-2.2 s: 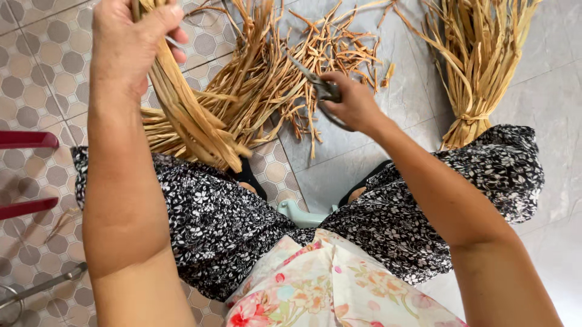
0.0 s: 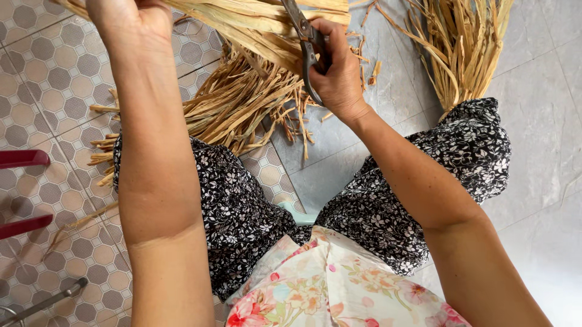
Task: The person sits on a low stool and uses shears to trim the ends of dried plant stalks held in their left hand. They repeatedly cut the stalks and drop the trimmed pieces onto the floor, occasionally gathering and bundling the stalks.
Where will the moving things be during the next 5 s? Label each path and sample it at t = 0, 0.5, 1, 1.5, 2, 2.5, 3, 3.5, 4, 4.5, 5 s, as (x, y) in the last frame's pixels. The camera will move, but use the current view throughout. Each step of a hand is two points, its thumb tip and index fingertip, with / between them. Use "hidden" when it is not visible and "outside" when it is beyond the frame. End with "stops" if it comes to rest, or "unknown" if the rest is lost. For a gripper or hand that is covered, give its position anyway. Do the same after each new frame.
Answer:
dark metal shears: (306, 38) (332, 43) (339, 45) (293, 102) (302, 121) (356, 70) (377, 59) (376, 58) (380, 62) (372, 68) (372, 61)
handful of dried stalks: hidden hidden (244, 29) (234, 20) (209, 25) (223, 34) (238, 39) (236, 44) (225, 38) (230, 35) (245, 38)
right hand: (309, 61)/(315, 27) (325, 53)/(336, 26) (306, 76)/(343, 25) (274, 119)/(275, 88) (287, 135)/(288, 103) (330, 90)/(343, 59) (349, 74)/(359, 46) (350, 79)/(359, 52) (355, 82)/(370, 60) (347, 92)/(370, 65) (353, 86)/(379, 57)

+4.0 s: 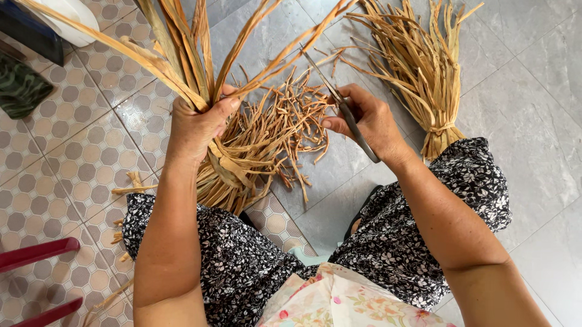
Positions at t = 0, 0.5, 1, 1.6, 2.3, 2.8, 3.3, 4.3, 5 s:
dark metal shears: (341, 103) (335, 109) (334, 104) (361, 101) (352, 101) (329, 115) (323, 115) (324, 118) (318, 115)
handful of dried stalks: (207, 114) (212, 109) (224, 109) (216, 112) (225, 111) (230, 106) (237, 111) (231, 110) (231, 112)
left hand: (234, 101)/(232, 92) (240, 96)/(239, 88) (252, 101)/(253, 91) (242, 103)/(242, 95) (245, 97)/(253, 101) (244, 93)/(260, 102) (251, 91)/(267, 104) (246, 90)/(256, 97) (252, 95)/(256, 97)
right hand: (324, 123)/(334, 103) (318, 133)/(334, 106) (323, 127)/(340, 99) (336, 117)/(348, 99) (332, 117)/(340, 99) (312, 137)/(321, 117) (309, 138)/(319, 111) stops

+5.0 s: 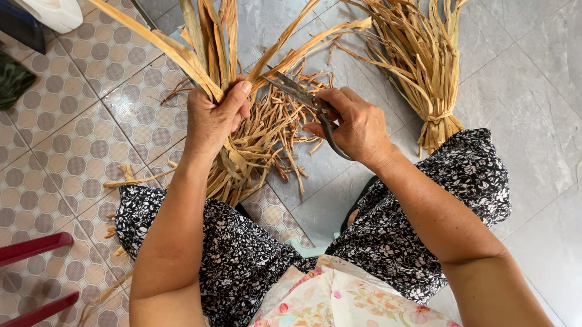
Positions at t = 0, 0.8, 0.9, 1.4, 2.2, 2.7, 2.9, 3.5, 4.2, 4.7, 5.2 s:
dark metal shears: (316, 104) (358, 90) (356, 92) (372, 85) (315, 121) (314, 126) (312, 124) (311, 127) (342, 100) (360, 86) (319, 126)
handful of dried stalks: (224, 102) (212, 112) (212, 115) (217, 117) (241, 121) (232, 113) (235, 115) (233, 116) (226, 119) (234, 126) (237, 121)
left hand: (246, 84)/(250, 86) (232, 98)/(235, 99) (235, 106)/(239, 106) (238, 109)/(243, 110) (257, 109)/(260, 126) (247, 98)/(256, 115) (251, 103)/(258, 117) (251, 103)/(258, 119) (242, 108)/(247, 126) (249, 117)/(248, 141) (252, 112)/(246, 137)
right hand: (306, 130)/(318, 97) (336, 103)/(341, 91) (338, 102)/(340, 92) (343, 100)/(351, 88) (300, 141)/(300, 128) (298, 148)/(304, 121) (297, 148)/(305, 120) (299, 151)/(307, 120) (324, 121)/(327, 107) (338, 98)/(341, 92) (305, 151)/(312, 118)

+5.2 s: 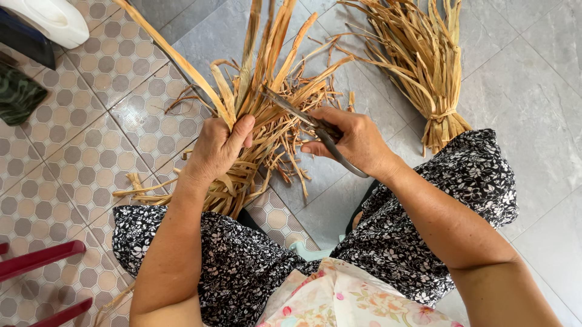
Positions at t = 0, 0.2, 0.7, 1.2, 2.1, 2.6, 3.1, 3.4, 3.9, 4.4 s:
dark metal shears: (316, 127) (318, 123) (312, 122) (334, 114) (363, 88) (363, 89) (373, 83) (356, 98) (349, 120) (352, 96)
handful of dried stalks: (236, 125) (240, 127) (242, 126) (235, 127) (231, 133) (235, 143) (227, 141) (226, 141) (239, 146) (242, 147)
left hand: (250, 116)/(247, 141) (254, 118)/(249, 139) (256, 118)/(251, 139) (251, 118)/(247, 143) (245, 128)/(256, 129) (249, 141)/(240, 156) (242, 136)/(251, 137) (241, 136)/(251, 138) (251, 142)/(242, 158) (256, 148)/(248, 162)
right hand: (304, 152)/(310, 120) (303, 149)/(311, 115) (303, 146)/(313, 114) (315, 142)/(327, 106) (343, 113)/(345, 93) (345, 113)/(347, 95) (349, 109)/(354, 96) (340, 121)/(347, 105) (330, 136)/(328, 110) (338, 121)/(337, 102)

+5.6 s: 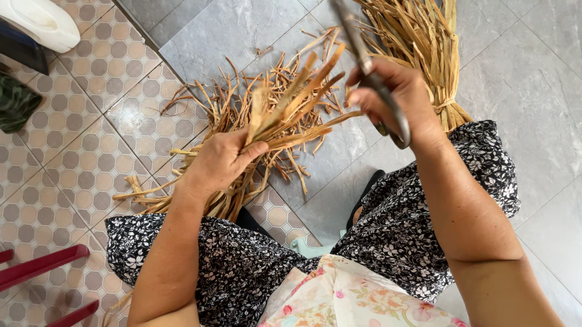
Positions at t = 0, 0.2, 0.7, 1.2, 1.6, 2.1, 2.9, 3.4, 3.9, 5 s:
dark metal shears: (369, 74) (390, 59) (290, 140) (342, 75) (308, 122) (314, 104) (315, 73) (309, 70) (416, 41) (423, 37)
handful of dried stalks: (250, 141) (226, 143) (211, 166) (228, 134) (235, 123) (262, 118) (259, 115) (268, 118) (252, 112) (154, 121)
left hand: (264, 147)/(261, 145) (235, 143)/(249, 147) (202, 159)/(247, 157) (238, 128)/(252, 135) (244, 118)/(258, 124) (273, 121)/(275, 136) (274, 118)/(271, 100) (287, 122)/(276, 93) (269, 119)/(264, 106) (172, 111)/(176, 102)
right hand: (348, 97)/(352, 87) (366, 72)/(367, 70) (292, 160)/(271, 153) (323, 80)/(323, 79) (292, 144)/(296, 105) (301, 115)/(299, 80) (293, 97)/(304, 63) (292, 88)/(305, 59) (378, 22)/(406, 8) (402, 11)/(409, 3)

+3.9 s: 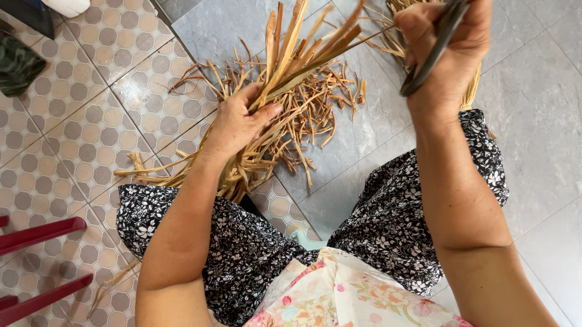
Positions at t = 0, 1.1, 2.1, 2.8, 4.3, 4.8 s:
dark metal shears: (441, 36) (444, 35) (328, 71) (400, 25) (276, 74) (373, 54)
handful of dried stalks: (262, 98) (161, 99) (201, 100) (244, 101) (257, 91) (324, 78)
left hand: (279, 107)/(275, 93) (182, 90)/(185, 81) (221, 93)/(223, 82) (266, 105)/(264, 98) unknown
right hand: (404, 14)/(434, 2) (427, 6)/outside (313, 83)/(311, 79) (370, 11)/(384, 5) (242, 99)/(248, 55) (357, 19)/(362, 35)

